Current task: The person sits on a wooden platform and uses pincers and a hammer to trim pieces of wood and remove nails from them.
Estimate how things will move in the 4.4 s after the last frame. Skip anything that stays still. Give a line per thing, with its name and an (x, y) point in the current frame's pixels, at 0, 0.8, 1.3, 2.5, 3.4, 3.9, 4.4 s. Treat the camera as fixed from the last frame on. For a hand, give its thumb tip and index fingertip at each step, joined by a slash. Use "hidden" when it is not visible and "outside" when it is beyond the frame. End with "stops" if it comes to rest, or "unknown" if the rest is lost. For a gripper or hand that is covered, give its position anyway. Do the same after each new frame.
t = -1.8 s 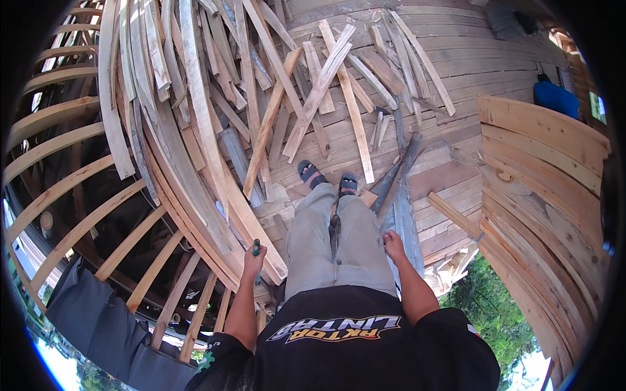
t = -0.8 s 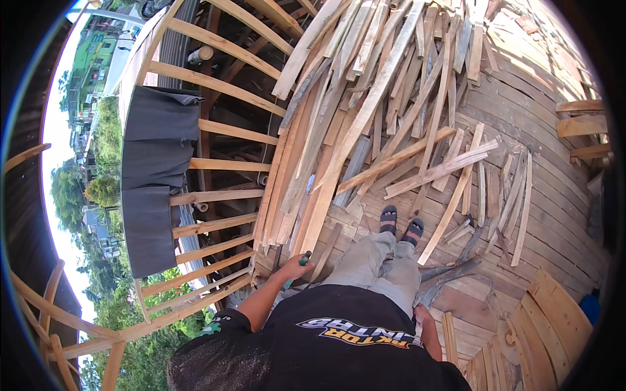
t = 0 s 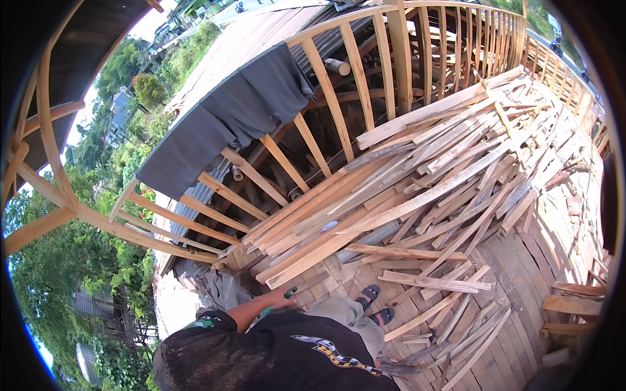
green-handled pincers: (279, 301) (290, 304) hidden (391, 328) (390, 346) (413, 321) (433, 310)
orange-brown tapered wood piece with nail: (403, 252) (403, 252) (403, 252) (403, 252) (403, 252) (403, 252) (434, 247)
left hand: (297, 302)/(290, 299) (302, 307)/(300, 303) (300, 298)/(301, 294) (373, 342)/(381, 347) (322, 310)/(317, 308) (392, 257)/(397, 249) (404, 253)/(413, 242)
right hand: (375, 341)/(377, 343) (391, 337)/(396, 337) (403, 353)/(404, 354) (400, 328)/(389, 320) (387, 341)/(388, 339) (411, 319)/(411, 319) (433, 310)/(437, 307)

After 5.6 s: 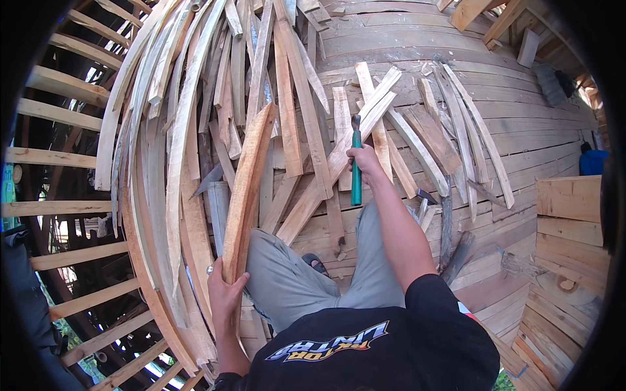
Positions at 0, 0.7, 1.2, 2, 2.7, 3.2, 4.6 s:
green-handled pincers: (356, 161) (431, 155) stops
orange-brown tapered wood piece with nail: (246, 191) (265, 195) (259, 196) (219, 207) (200, 229) (228, 255) (219, 241)
long tan wooden batten: (307, 108) (307, 108) (293, 92) (213, 29) stops
pale plank with split end: (337, 158) (337, 158) (337, 158) (343, 160) (337, 157) (352, 152) (248, 28)
left hand: (245, 276)/(224, 257) (267, 285)/(242, 269) (271, 285)/(244, 271) (261, 291)/(236, 283) (242, 303)/(216, 299) (261, 315)/(240, 312) (248, 313)/(229, 304)
right hand: (346, 152)/(349, 151) (339, 150)/(352, 142) (303, 169)/(314, 158) (334, 144)/(340, 141) (321, 178)/(340, 180) (333, 178)/(341, 176) (377, 166)/(397, 152)

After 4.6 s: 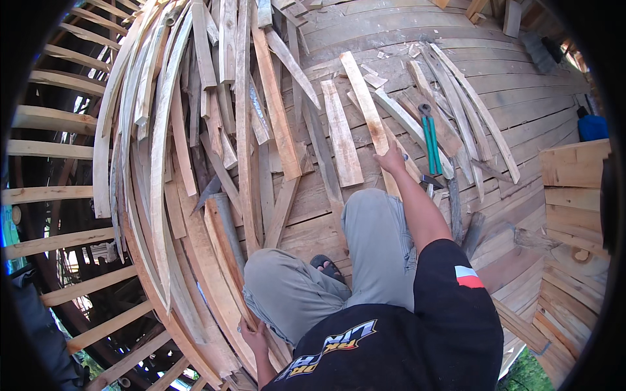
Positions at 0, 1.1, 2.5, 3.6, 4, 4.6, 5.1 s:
orange-brown tapered wood piece with nail: (225, 256) (247, 269) (260, 258) (265, 252) (270, 255) (264, 250) (264, 257)
thin cream wooden strip: (370, 115) (198, 20) (223, 35) stops
tan tapered wooden slat: (406, 156) (406, 156) (283, 57) outside hidden hidden hidden
short wide pale plank: (340, 134) (340, 134) (340, 134) (332, 111) (213, 27) stops
grey-brown weathered batten: (321, 156) (321, 156) (321, 156) (321, 156) (321, 156) (315, 160) (312, 106)
left hand: (264, 324)/(245, 317) (279, 324)/(257, 321) (287, 325)/(272, 315) (289, 323)/(276, 310) (294, 329)/(285, 317) (287, 327)/(274, 314) (291, 329)/(275, 320)
right hand: (375, 157)/(393, 140) (241, 27)/(247, 4) (310, 113)/(311, 103) (318, 164)/(337, 148) (299, 117)/(321, 100) (319, 200)/(333, 192) (314, 179)/(329, 160)

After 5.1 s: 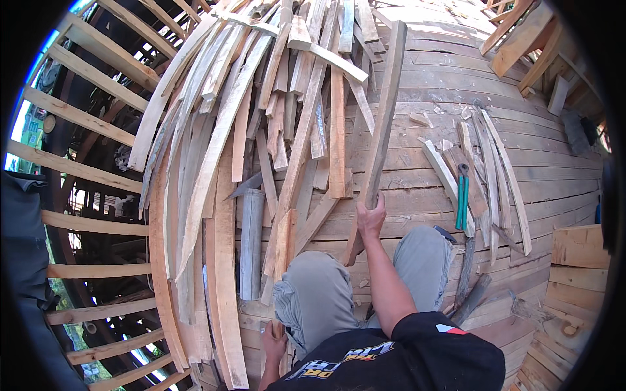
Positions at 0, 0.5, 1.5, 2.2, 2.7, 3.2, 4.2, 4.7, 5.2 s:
green-handled pincers: (463, 195) (463, 195) (449, 206) (460, 220) (489, 241) (483, 259) (454, 261) (434, 238) (450, 227)
orange-brown tapered wood piece with nail: (283, 259) (267, 240) (289, 227) (260, 261) (245, 232) (274, 204) (307, 212) (316, 207) (330, 210)
grey-brown weathered batten: (380, 137) (275, 13) stops
whitish flat plank: (445, 181) (445, 181) (434, 200) (445, 215) (482, 230) (481, 239) stops
left hand: (285, 334)/(271, 321) (274, 334)/(264, 325) (273, 321)/(263, 309) (265, 325)/(247, 312) (253, 304)/(228, 289) (260, 291)/(235, 268) (294, 237)/(289, 209) (291, 233)/(280, 216) (297, 241)/(285, 217)
right hand: (361, 202)/(377, 189) (333, 125)/(343, 108) (440, 224)/(443, 225) (451, 242)/(458, 237) (474, 259)/(485, 258) (468, 273)/(476, 273) (443, 281)/(444, 283) (432, 258)/(435, 258) (451, 250)/(459, 244)

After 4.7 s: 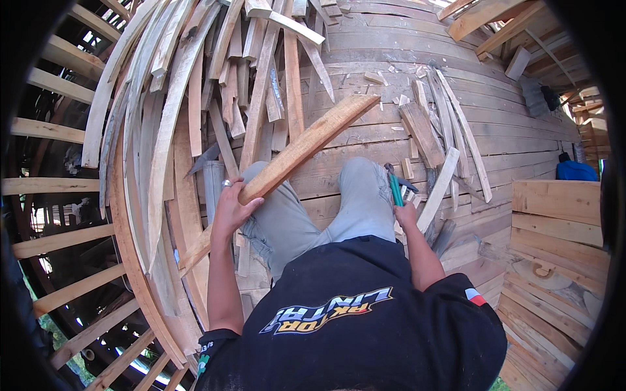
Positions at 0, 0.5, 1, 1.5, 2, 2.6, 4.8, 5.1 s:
green-handled pincers: (395, 188) (410, 175) (414, 157) (420, 174) stops
orange-brown tapered wood piece with nail: (279, 171) (293, 172) (306, 174) (275, 187) (276, 191) (310, 172) (294, 169) (295, 166)
wooden-handled hammer: (406, 191) (406, 191) (406, 191) hidden hidden (393, 201) (484, 174) (414, 174)
left hand: (259, 201)/(245, 186) (266, 208)/(250, 186) (279, 204)/(272, 179) (257, 205)/(256, 182) (332, 195)/(325, 150) (334, 179)/(326, 161) (329, 155)/(327, 142) (331, 154)/(329, 139)
right hand: (395, 207)/(399, 206) (414, 198)/(420, 192) (406, 168)/(417, 154) (389, 163)/(387, 138) (383, 168)/(386, 146) (382, 220)/(390, 217) (464, 192)/(467, 178) (414, 198)/(420, 179)

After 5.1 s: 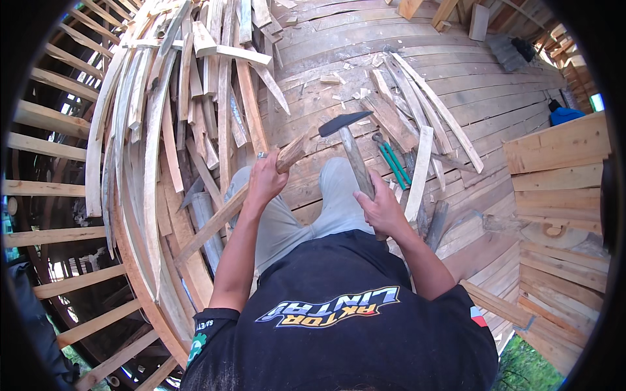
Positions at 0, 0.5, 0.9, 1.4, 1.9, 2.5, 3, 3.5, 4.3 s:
orange-brown tapered wood piece with nail: (254, 186) (254, 186) (251, 189) (247, 192) (243, 196) (234, 191) (237, 190) (234, 183) (229, 194)
wooden-handled hammer: (357, 164) (366, 161) (478, 161) (475, 158) (448, 150) (459, 130) (475, 136) (444, 127) (319, 178)
left hand: (284, 166)/(280, 154) (284, 166)/(281, 152) (282, 168)/(276, 155) (275, 171)/(269, 161) (268, 174)/(262, 166) (265, 166)/(253, 155) (265, 165)/(258, 152) (259, 155)/(250, 148) (252, 172)/(244, 163)
right hand: (364, 188)/(369, 168) (364, 188)/(371, 168) (449, 155)/(458, 144) (425, 161)/(437, 144) (404, 170)/(412, 155) (417, 154)/(424, 139) (426, 143)/(430, 139) (405, 151)/(411, 143) (322, 207)/(325, 201)

